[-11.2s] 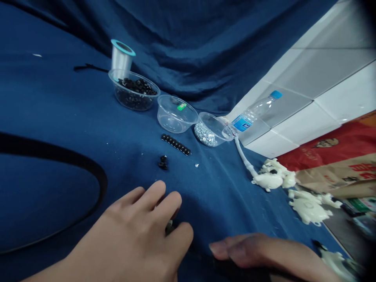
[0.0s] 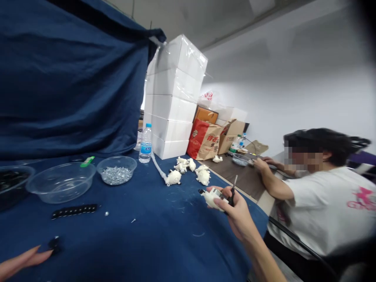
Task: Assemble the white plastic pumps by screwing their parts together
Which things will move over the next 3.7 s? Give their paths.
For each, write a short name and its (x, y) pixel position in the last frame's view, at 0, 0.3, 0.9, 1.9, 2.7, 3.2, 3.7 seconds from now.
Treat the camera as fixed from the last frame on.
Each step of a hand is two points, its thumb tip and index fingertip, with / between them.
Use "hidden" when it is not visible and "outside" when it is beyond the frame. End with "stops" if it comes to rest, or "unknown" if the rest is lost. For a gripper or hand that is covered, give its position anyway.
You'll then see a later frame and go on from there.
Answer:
black-handled screwdriver: (233, 194) (159, 203) (97, 233) (121, 226) (121, 224) (82, 256) (56, 279)
small white pump with black fitting: (214, 198) (129, 232) (50, 279) outside outside outside outside
right hand: (212, 191)/(216, 190) (135, 233)/(157, 212) outside/(74, 251) (112, 204)/(112, 194) (111, 206)/(109, 194) (89, 258)/(55, 246) (76, 276)/(29, 274)

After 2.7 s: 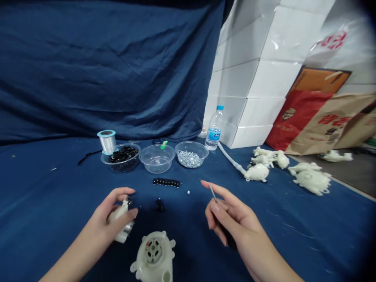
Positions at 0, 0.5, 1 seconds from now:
black-handled screwdriver: (223, 221) (202, 242) (187, 253)
left hand: (140, 204)/(134, 191) (146, 226)/(150, 214) (160, 248)/(166, 251)
right hand: (210, 197)/(200, 182) (204, 245)/(182, 223) (195, 255)/(174, 242)

